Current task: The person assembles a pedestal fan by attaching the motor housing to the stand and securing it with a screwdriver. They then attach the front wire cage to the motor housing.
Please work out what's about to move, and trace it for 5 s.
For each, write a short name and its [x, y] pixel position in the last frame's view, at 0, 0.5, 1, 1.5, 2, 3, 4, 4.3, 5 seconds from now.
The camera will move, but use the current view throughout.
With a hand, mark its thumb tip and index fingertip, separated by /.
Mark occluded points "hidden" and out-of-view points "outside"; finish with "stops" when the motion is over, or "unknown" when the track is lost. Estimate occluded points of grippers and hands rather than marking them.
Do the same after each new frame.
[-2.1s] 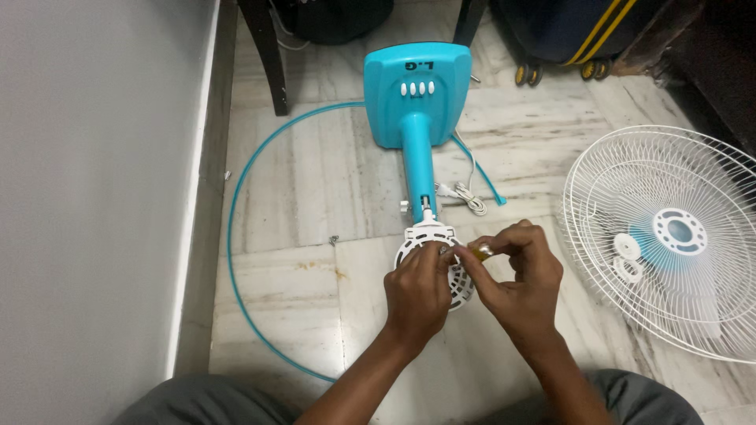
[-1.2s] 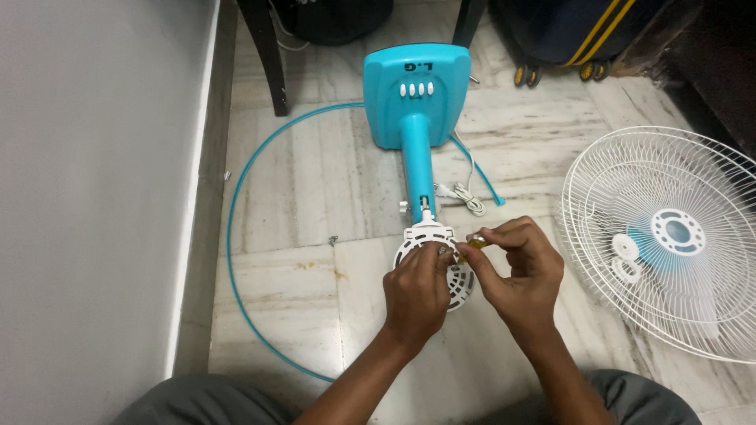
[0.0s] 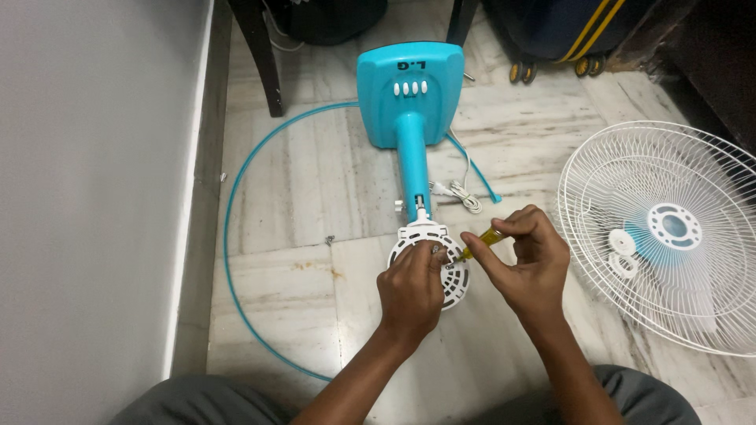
yellow-handled screwdriver: [475, 246] [455, 251] [455, 247] [463, 243] [463, 241] [462, 245] [484, 241] [478, 242] [474, 252]
right hand: [470, 239]/[492, 225] [465, 255]/[458, 235] [461, 250]/[459, 223] [461, 244]/[473, 222] [456, 248]/[472, 224] [466, 252]/[463, 226] [488, 234]/[508, 206] [479, 235]/[498, 205] [491, 253]/[489, 242]

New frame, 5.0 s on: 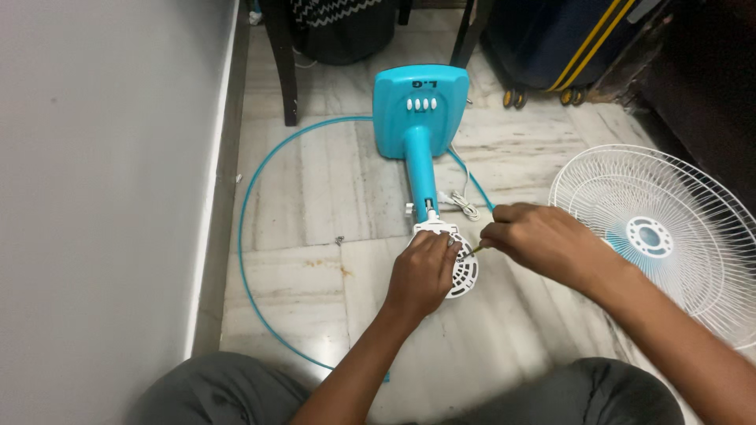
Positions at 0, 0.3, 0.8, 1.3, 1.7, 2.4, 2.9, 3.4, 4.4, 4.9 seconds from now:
yellow-handled screwdriver: [480, 247] [472, 249] hidden hidden hidden hidden hidden hidden [460, 239] [510, 235]
left hand: [457, 245]/[451, 245] [458, 245]/[453, 245] [455, 245]/[452, 240] [450, 245]/[449, 246] [449, 249]/[449, 247] [443, 251]/[436, 226] [447, 253]/[448, 246] [437, 247]/[446, 246] [439, 247]/[445, 244] [441, 238]/[439, 216]
right hand: [495, 247]/[492, 239] [500, 245]/[495, 242] [484, 252]/[482, 245] [487, 248]/[493, 251] [483, 246]/[491, 250] [483, 250]/[492, 246] [488, 252]/[495, 249] [495, 254]/[500, 255] [486, 255]/[488, 241] [505, 237]/[510, 241]

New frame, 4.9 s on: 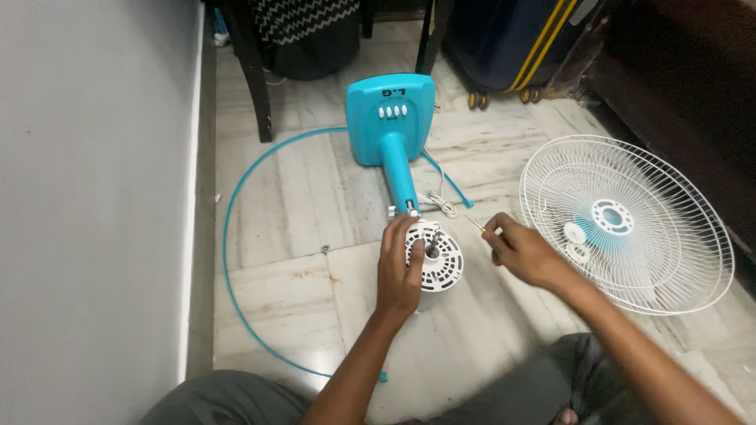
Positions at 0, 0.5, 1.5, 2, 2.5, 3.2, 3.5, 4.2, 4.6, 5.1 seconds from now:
yellow-handled screwdriver: [483, 230] [468, 262] [462, 253] [460, 266] [485, 270] [467, 259] [467, 258] [481, 263] [479, 252] [498, 266]
small metal screw: hidden hidden hidden hidden hidden hidden hidden [320, 245] [320, 245] [380, 251]
left hand: [418, 239]/[415, 218] [445, 293]/[395, 212] [445, 288]/[399, 215] [444, 292]/[397, 215] [412, 259]/[386, 223] [405, 250]/[403, 234] [405, 249]/[404, 234] [328, 254]/[307, 245] [320, 252]/[315, 251] [352, 225]/[348, 223]
right hand: [478, 232]/[484, 236] [452, 257]/[448, 244] [461, 249]/[447, 241] [464, 250]/[445, 252] [468, 259]/[467, 253] [450, 250]/[438, 248] [450, 250]/[440, 251] [463, 252]/[459, 253] [469, 246]/[458, 259] [470, 250]/[470, 245]

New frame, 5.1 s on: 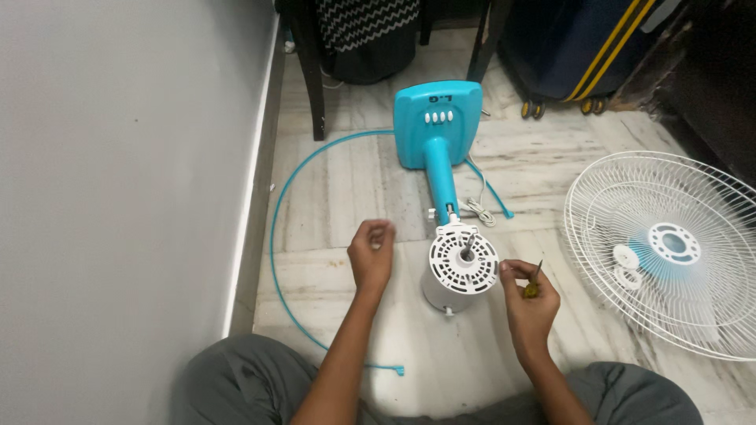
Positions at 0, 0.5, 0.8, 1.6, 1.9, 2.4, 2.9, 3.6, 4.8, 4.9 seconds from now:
yellow-handled screwdriver: [533, 284] [536, 302] [537, 298] hidden hidden hidden hidden hidden [495, 249] [497, 249]
small metal screw: [414, 256] [495, 274] [497, 275] [500, 274] [495, 276] [490, 280] [492, 277] hidden [474, 241] [478, 241]
left hand: [390, 227]/[387, 225] [496, 279]/[494, 273] [468, 260]/[454, 239] [483, 263]/[484, 251] [485, 263]/[487, 256] [485, 256]/[488, 252] [489, 255]/[491, 254] [475, 312]/[437, 225] [474, 300]/[433, 236] [477, 300]/[431, 238]
right hand: [504, 265]/[506, 261] [500, 285]/[501, 269] [499, 280]/[502, 271] [501, 274]/[506, 265] [497, 275]/[501, 270] [494, 277]/[496, 272] [496, 276]/[501, 271] [491, 269]/[494, 264] [481, 237]/[479, 235] [484, 237]/[481, 236]

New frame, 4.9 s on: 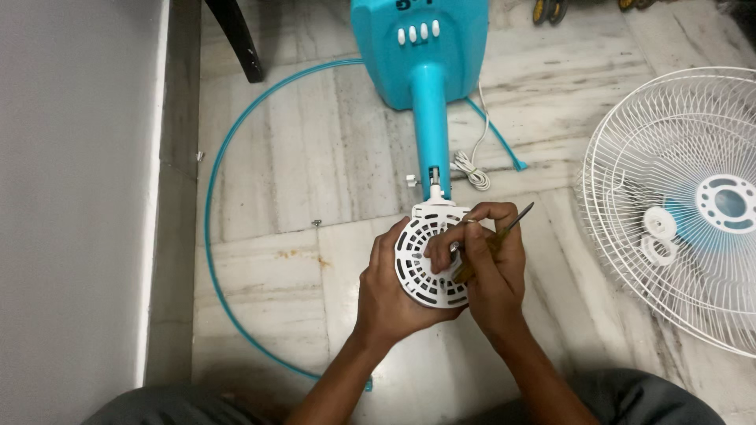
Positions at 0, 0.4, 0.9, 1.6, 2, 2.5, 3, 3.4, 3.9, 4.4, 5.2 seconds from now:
yellow-handled screwdriver: [493, 242] [485, 240] [486, 229] [484, 267] [482, 287] [475, 288] [463, 289] [469, 283] [470, 273] [475, 268] [491, 278]
right hand: [474, 225]/[470, 222] [465, 230]/[456, 228] [463, 223]/[455, 222] [505, 264]/[505, 255] [459, 292]/[461, 272] [459, 294]/[459, 271] [459, 300]/[455, 279] [456, 294]/[458, 275] [454, 285]/[460, 273] [453, 280]/[464, 271] [487, 286]/[491, 267]

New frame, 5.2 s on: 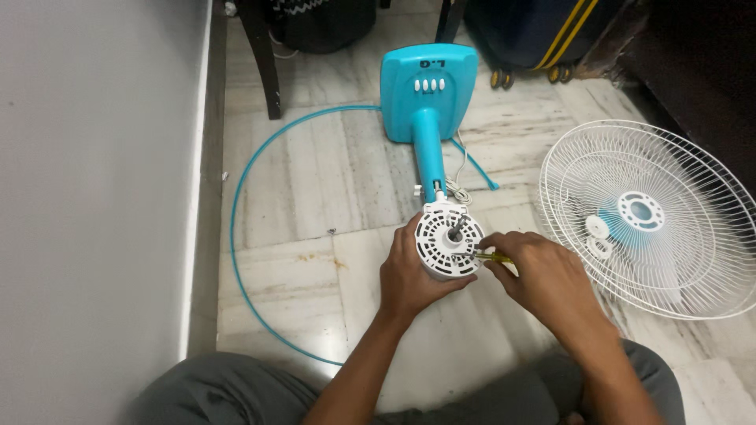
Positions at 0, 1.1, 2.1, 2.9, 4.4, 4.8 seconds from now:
yellow-handled screwdriver: [491, 257] [492, 259] [462, 234] [461, 234] hidden hidden
right hand: [489, 263]/[490, 249] [494, 267]/[491, 257] [489, 241]/[499, 242] [485, 235]/[488, 238] [483, 242]/[476, 242] [483, 243]/[484, 242]

